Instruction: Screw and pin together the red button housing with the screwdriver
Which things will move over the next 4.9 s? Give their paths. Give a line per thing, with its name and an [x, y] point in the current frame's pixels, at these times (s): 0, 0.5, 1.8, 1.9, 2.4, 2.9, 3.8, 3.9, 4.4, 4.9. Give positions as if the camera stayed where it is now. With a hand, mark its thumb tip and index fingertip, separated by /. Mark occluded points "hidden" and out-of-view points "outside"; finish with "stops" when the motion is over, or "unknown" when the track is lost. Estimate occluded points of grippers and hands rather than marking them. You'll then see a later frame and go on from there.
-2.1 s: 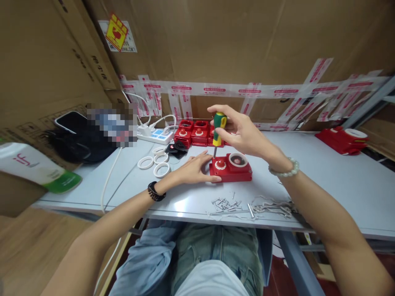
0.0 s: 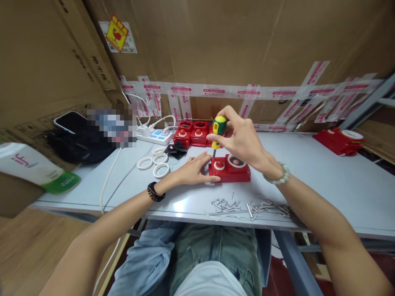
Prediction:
green and yellow screwdriver: [217, 134] [241, 131] [237, 135] [236, 134] [232, 135] [231, 137] [228, 139] stops
left hand: [221, 181]/[214, 165] [220, 181]/[217, 159] stops
right hand: [206, 136]/[215, 123] [229, 137]/[239, 118] [225, 136]/[238, 121] [223, 134]/[236, 120] [221, 138]/[230, 121] [219, 140]/[232, 125] [217, 142]/[229, 127] [216, 144]/[228, 128] stops

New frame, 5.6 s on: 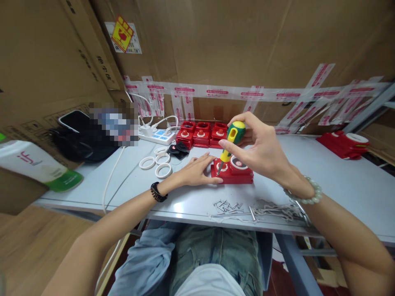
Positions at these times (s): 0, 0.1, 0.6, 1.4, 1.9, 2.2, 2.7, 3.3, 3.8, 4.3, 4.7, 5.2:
green and yellow screwdriver: [231, 142] [231, 142] [225, 143] [228, 142] [226, 143] [223, 144] [229, 142] [224, 144] [223, 144] [225, 142] [226, 143] [223, 142]
left hand: [224, 183]/[221, 158] [223, 182]/[221, 159] [224, 182]/[221, 158] [224, 182]/[222, 161] [223, 181]/[219, 160] [223, 181]/[220, 160] [223, 182]/[221, 161] [223, 182]/[220, 161] [223, 182]/[220, 161] [230, 151]/[220, 146] [229, 155]/[220, 148] [226, 154]/[218, 150]
right hand: [220, 145]/[230, 130] [220, 145]/[229, 130] [215, 138]/[220, 128] [215, 136]/[225, 127] [220, 145]/[216, 120] [224, 142]/[212, 125] [222, 132]/[223, 124] [219, 136]/[208, 123] [218, 139]/[214, 124] [223, 134]/[217, 123] [215, 135]/[214, 129] [216, 140]/[213, 127]

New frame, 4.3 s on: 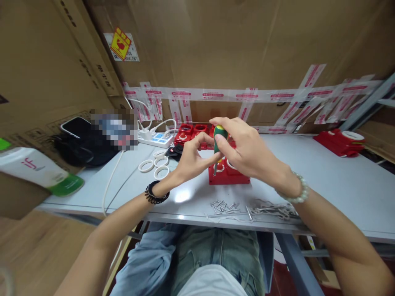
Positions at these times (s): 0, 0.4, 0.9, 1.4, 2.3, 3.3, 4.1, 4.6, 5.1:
green and yellow screwdriver: [218, 143] [220, 144] [217, 143] [217, 143] [219, 147] [221, 145] [348, 137] [310, 198] [313, 177]
red button housing with white ring: [230, 173] [230, 173] [230, 173] [230, 173] [229, 170] [230, 171] [217, 169] stops
metal pin with tether chain: hidden hidden hidden hidden hidden hidden hidden [287, 203] [281, 185]
left hand: [224, 152]/[214, 147] [223, 155]/[214, 149] [220, 155]/[213, 151] [220, 155]/[216, 152] [221, 184]/[222, 163] [221, 183]/[214, 168] [205, 183]/[211, 158] [217, 182]/[218, 156] [217, 182]/[219, 157]
right hand: [215, 136]/[210, 125] [208, 137]/[207, 130] [209, 141]/[206, 129] [211, 144]/[205, 129] [211, 146]/[213, 136] [210, 141]/[220, 136] [312, 134]/[316, 131] [288, 202]/[306, 211] [288, 181]/[300, 189]

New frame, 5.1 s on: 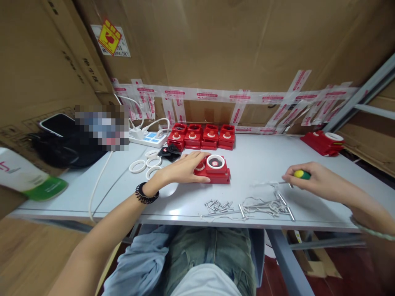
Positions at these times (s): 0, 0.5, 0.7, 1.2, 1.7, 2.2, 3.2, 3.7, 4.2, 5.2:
green and yellow screwdriver: [300, 175] [282, 151] [280, 159] [278, 177] [270, 170] [241, 164] [242, 167] [241, 167] [241, 167] [260, 159]
red button housing with white ring: [211, 169] [207, 169] [207, 169] [207, 169] [207, 168] [207, 160] stops
metal pin with tether chain: [272, 183] [258, 159] [256, 168] [252, 173] [249, 173] [236, 178] [235, 180] [235, 179] [235, 179] [251, 172]
left hand: [211, 181]/[213, 156] [206, 181]/[207, 159] [205, 180]/[206, 158] [206, 181]/[207, 158] [208, 181]/[214, 156] [206, 173]/[210, 151] [206, 176]/[212, 153] [206, 177]/[214, 153] [206, 177]/[214, 154] [209, 172]/[210, 149]
right hand: [278, 179]/[288, 187] [269, 154]/[274, 160] [268, 161]/[273, 167] [263, 184]/[266, 184] [258, 178]/[259, 182] [229, 172]/[229, 175] [228, 176]/[230, 178] [230, 175]/[231, 178] [231, 175]/[231, 177] [239, 153]/[247, 154]

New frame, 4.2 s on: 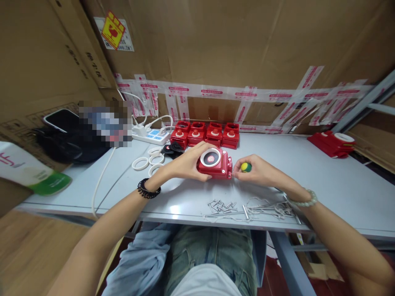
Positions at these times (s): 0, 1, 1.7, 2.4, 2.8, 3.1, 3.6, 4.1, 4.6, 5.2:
green and yellow screwdriver: [246, 168] [267, 160] [275, 145] [276, 145] [270, 143] [261, 146] [263, 148] [258, 147] [260, 144] [258, 153]
red button housing with white ring: [214, 163] [212, 160] [212, 161] [208, 160] [205, 158] [204, 156] [204, 156] [202, 154] [202, 153] [208, 164]
metal pin with tether chain: [239, 179] [258, 173] stops
left hand: [209, 177]/[219, 153] [213, 172]/[214, 148] [212, 171]/[214, 148] [210, 167]/[211, 147] [208, 166]/[210, 146] [206, 164]/[205, 143] [207, 164]/[205, 143] [205, 162]/[203, 140] [205, 162]/[203, 142] [209, 176]/[213, 155]
right hand: [235, 175]/[235, 178] [245, 153]/[253, 154] [289, 140]/[306, 127] [288, 147]/[308, 132] [273, 136]/[281, 130] [271, 133]/[274, 147] [276, 130]/[276, 147] [268, 132]/[271, 151] [269, 138]/[269, 137] [267, 129]/[264, 142]

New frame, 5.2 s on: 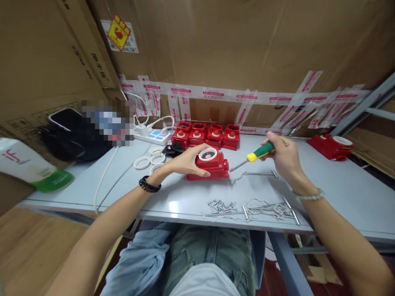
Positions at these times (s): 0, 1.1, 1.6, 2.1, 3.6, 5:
green and yellow screwdriver: [257, 154] [270, 149] [267, 148] [265, 149] [261, 150] [261, 149]
left hand: [210, 176]/[214, 156] [212, 172]/[212, 150] [212, 171]/[213, 148] [212, 172]/[214, 148] [208, 173]/[212, 152] [228, 163]/[227, 165]
right hand: [267, 131]/[263, 144] [286, 129]/[282, 138] [279, 131]/[278, 137] [271, 134]/[273, 140] [266, 134]/[268, 142] [276, 132]/[271, 141]

